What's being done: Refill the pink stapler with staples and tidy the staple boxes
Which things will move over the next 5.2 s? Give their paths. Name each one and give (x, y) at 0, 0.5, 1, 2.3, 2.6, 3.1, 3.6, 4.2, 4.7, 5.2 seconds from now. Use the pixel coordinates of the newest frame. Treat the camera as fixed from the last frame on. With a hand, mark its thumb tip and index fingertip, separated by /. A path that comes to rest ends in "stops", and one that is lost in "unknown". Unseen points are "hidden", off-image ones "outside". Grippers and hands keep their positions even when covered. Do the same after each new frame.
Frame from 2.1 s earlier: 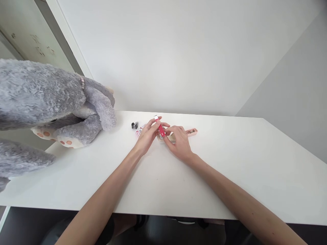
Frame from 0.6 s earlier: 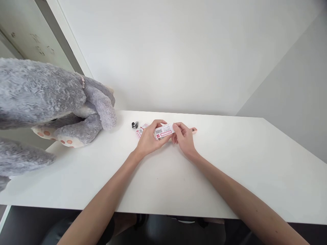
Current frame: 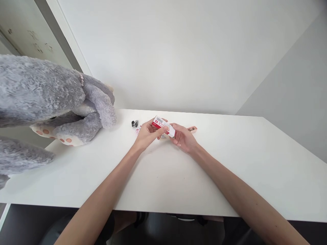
pink stapler: (191, 129) (191, 129) (191, 129) (191, 129) (191, 129) (191, 129) (191, 129) (191, 129) (179, 134) (179, 133)
red and white staple box: (162, 126) (162, 126) (161, 125) (163, 126) (162, 126) (128, 120) (130, 125) (130, 131) stops
strip of staples: hidden hidden (168, 172) (168, 172) (168, 172) (168, 172) (168, 172) (168, 172) (168, 174) (164, 145)
left hand: (169, 128)/(167, 124) (169, 126)/(167, 125) (165, 123)/(166, 122) (170, 129)/(171, 128) (169, 126)/(168, 126) (136, 117)/(135, 119) (137, 122)/(129, 119) (159, 130)/(163, 129) (164, 131)/(166, 131) (167, 138)/(167, 134)
right hand: (172, 125)/(167, 129) (170, 128)/(167, 131) (172, 126)/(170, 134) (172, 127)/(169, 126) (171, 127)/(170, 126) (166, 138)/(164, 137) (169, 162)/(159, 159) (174, 178)/(162, 177) (170, 177)/(167, 176) (164, 148)/(158, 147)

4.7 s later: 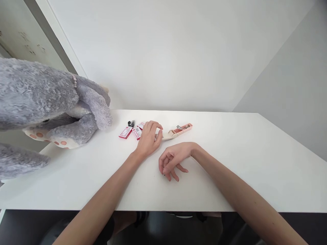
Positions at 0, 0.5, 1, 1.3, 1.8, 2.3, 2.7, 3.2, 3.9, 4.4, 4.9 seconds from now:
strip of staples: (165, 174) (160, 145) (168, 128) (169, 126) (171, 122) (179, 114) (176, 122) (175, 124) (174, 124) hidden hidden
left hand: (160, 131)/(162, 131) (164, 138)/(163, 134) (164, 133)/(163, 135) (164, 133)/(163, 134) (163, 134)/(163, 134) (154, 130)/(156, 128) (154, 130)/(155, 129) (154, 130)/(156, 129) (155, 130)/(157, 129) (155, 129)/(157, 129) (153, 127)/(157, 128)
right hand: (166, 176)/(164, 175) (160, 148)/(154, 147) (170, 125)/(168, 128) (171, 122)/(166, 122) (172, 122)/(169, 119) (179, 115)/(178, 114) (176, 125)/(175, 123) (176, 125)/(175, 124) (176, 126)/(175, 125) (175, 127)/(173, 126) (173, 133)/(174, 126)

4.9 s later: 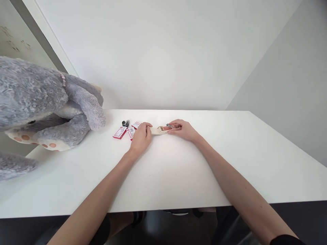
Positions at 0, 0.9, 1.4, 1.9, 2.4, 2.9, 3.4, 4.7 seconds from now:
pink stapler: (165, 129) (165, 122) (166, 127) (164, 129) (163, 130) (161, 130) (161, 130) (168, 125)
red and white staple box: (137, 125) (137, 125) (137, 125) (137, 125) (137, 125) (137, 125) (137, 125) (150, 129)
left hand: (148, 127)/(152, 127) (146, 123)/(149, 126) (151, 126)/(154, 130) (153, 127)/(156, 131) (153, 124)/(156, 131) (154, 122)/(155, 133) (158, 125)/(155, 131) (153, 135)/(151, 124)
right hand: (168, 132)/(169, 126) (178, 115)/(174, 117) (171, 121)/(169, 120) (166, 128)/(163, 122) (164, 130)/(162, 125) (161, 134)/(159, 129) (160, 133)/(157, 127) (164, 126)/(167, 122)

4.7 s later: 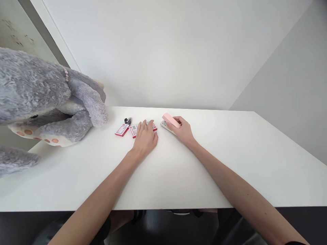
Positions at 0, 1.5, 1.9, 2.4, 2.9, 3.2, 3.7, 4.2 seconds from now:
pink stapler: (171, 123) (172, 127) (173, 128) (173, 130) stops
red and white staple box: (153, 127) (166, 136) (165, 136) stops
left hand: (155, 133)/(154, 122) (158, 138)/(168, 130) (158, 136)/(167, 129) (160, 134)/(162, 128) (156, 130)/(157, 124) (153, 132)/(148, 122) (151, 132)/(151, 121) (150, 133)/(152, 119)

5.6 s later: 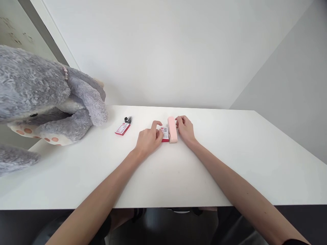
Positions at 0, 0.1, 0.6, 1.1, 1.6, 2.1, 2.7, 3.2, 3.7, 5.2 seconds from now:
red and white staple box: (123, 129) (123, 129) (123, 129) (123, 129) (123, 129) (123, 129) (139, 126) (150, 124) stops
left hand: (159, 131)/(161, 127) (160, 132)/(162, 127) (161, 133)/(163, 128) (162, 132)/(162, 128) (155, 127)/(152, 121) (155, 125)/(147, 120) (154, 125)/(149, 120) (151, 129)/(149, 120) (154, 129)/(149, 124) (156, 126)/(152, 118)

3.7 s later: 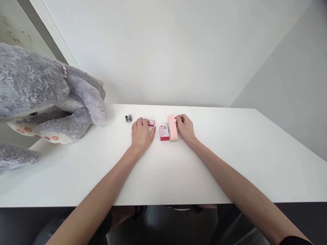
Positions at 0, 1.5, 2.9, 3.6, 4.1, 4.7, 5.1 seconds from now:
red and white staple box: (150, 123) (152, 122) (164, 129) stops
black binder clip: (128, 118) (128, 118) hidden (155, 121) (162, 121) (165, 122) (165, 122)
left hand: (154, 128)/(149, 123) (156, 125)/(152, 116) (145, 126)/(138, 114) (150, 133)/(152, 114) (154, 134)/(155, 116) (153, 132)/(155, 117) (145, 128)/(145, 119)

